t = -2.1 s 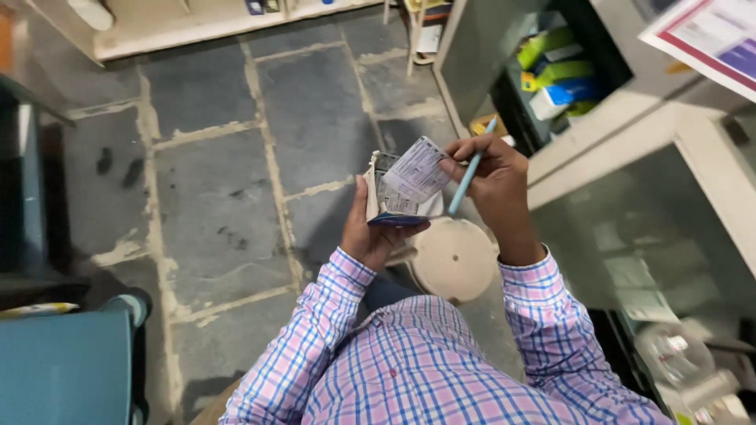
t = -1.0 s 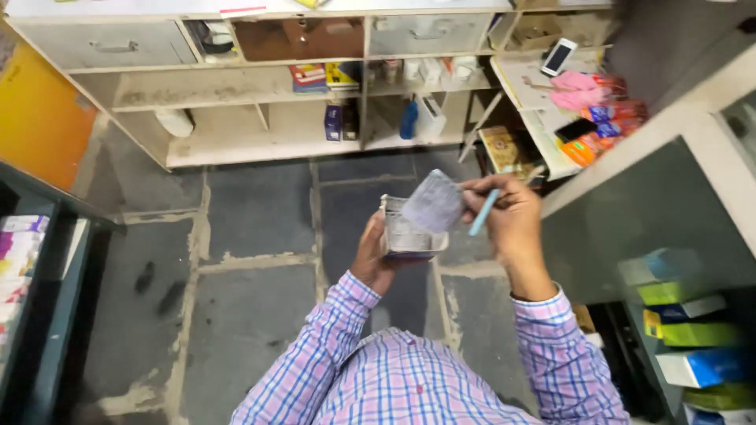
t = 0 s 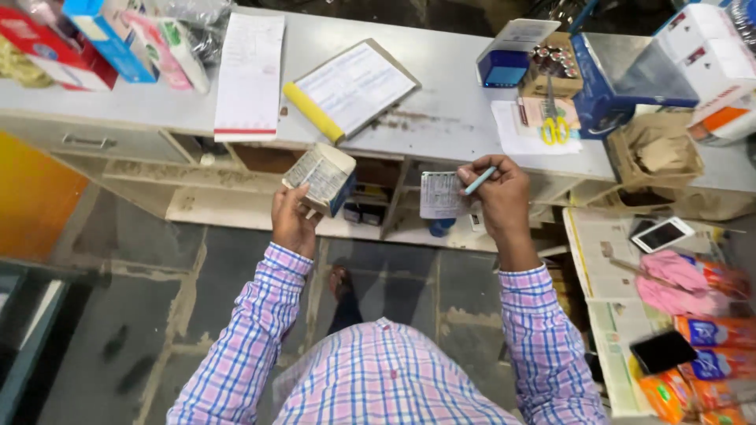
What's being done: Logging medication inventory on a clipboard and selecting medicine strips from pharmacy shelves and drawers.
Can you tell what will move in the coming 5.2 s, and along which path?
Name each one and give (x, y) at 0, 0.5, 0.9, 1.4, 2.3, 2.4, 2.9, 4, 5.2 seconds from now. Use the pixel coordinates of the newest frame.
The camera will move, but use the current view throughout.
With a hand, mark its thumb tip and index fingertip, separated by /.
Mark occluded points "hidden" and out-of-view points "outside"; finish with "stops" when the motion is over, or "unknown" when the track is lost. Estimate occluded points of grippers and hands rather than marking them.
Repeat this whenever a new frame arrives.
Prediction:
small open blue medicine box with strips: (321, 179) (264, 91) (268, 88) (278, 96) stops
silver medicine blister strip: (443, 195) (409, 96) (370, 72) (364, 95) (354, 83) stops
light blue pen: (480, 181) (427, 74) (365, 52) (412, 79) (409, 93) (407, 91) stops
left hand: (302, 189)/(299, 177) (257, 101)/(242, 103) (284, 91)/(260, 88) (362, 101)/(341, 93) (349, 93)/(327, 71) stops
right hand: (466, 172)/(475, 165) (415, 73)/(422, 68) (359, 55)/(361, 51) (397, 66)/(393, 69) (394, 88)/(393, 88) stops

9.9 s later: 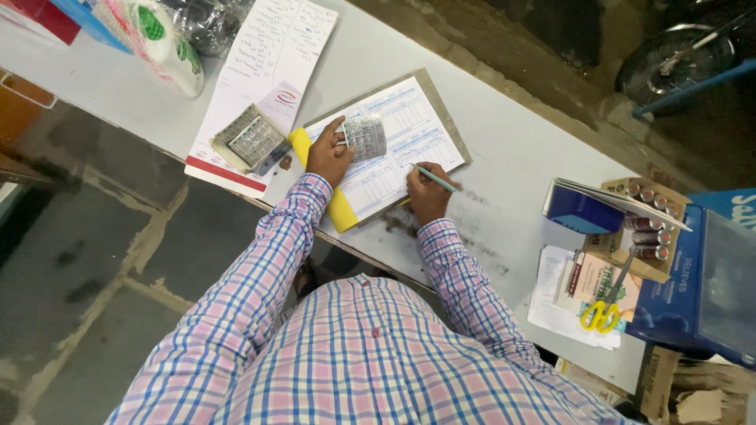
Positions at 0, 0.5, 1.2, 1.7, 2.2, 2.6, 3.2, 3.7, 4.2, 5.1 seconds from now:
silver medicine blister strip: (365, 137) (362, 138) (361, 138) (362, 137) (362, 140) (361, 139) (361, 139) (360, 142) (361, 157) (361, 152)
left hand: (353, 151)/(343, 118) (350, 152)/(340, 119) (350, 151)/(340, 117) (351, 150)/(341, 118) (350, 152)/(340, 120) (349, 151)/(339, 119) (349, 150)/(339, 118) (348, 150)/(342, 126) (354, 151)/(353, 133) (361, 178)/(355, 131)

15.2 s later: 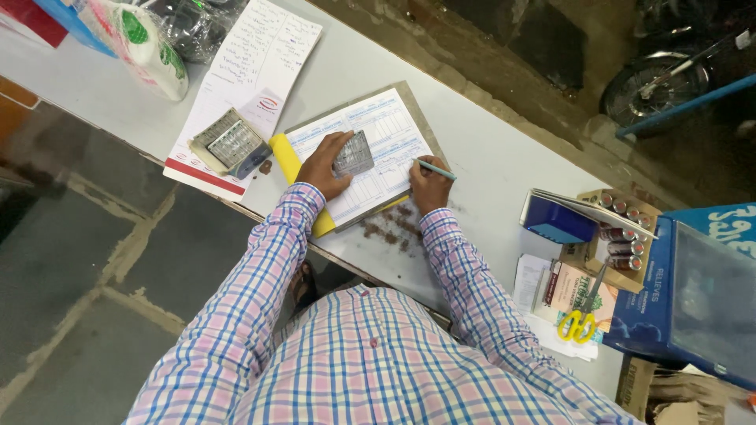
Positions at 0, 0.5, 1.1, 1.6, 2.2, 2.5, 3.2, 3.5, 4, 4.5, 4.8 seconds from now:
light blue pen: (433, 169) (444, 168) (447, 169) (439, 168) (440, 168) (444, 163) (443, 163) (441, 163) (443, 160) stops
right hand: (415, 162)/(417, 163) (422, 160)/(425, 161) (425, 160)/(428, 160) (419, 158)/(423, 157) (419, 159)/(423, 159) (424, 157)/(427, 156) (422, 156)/(425, 156) (423, 156)/(426, 156) (424, 154)/(427, 153) stops

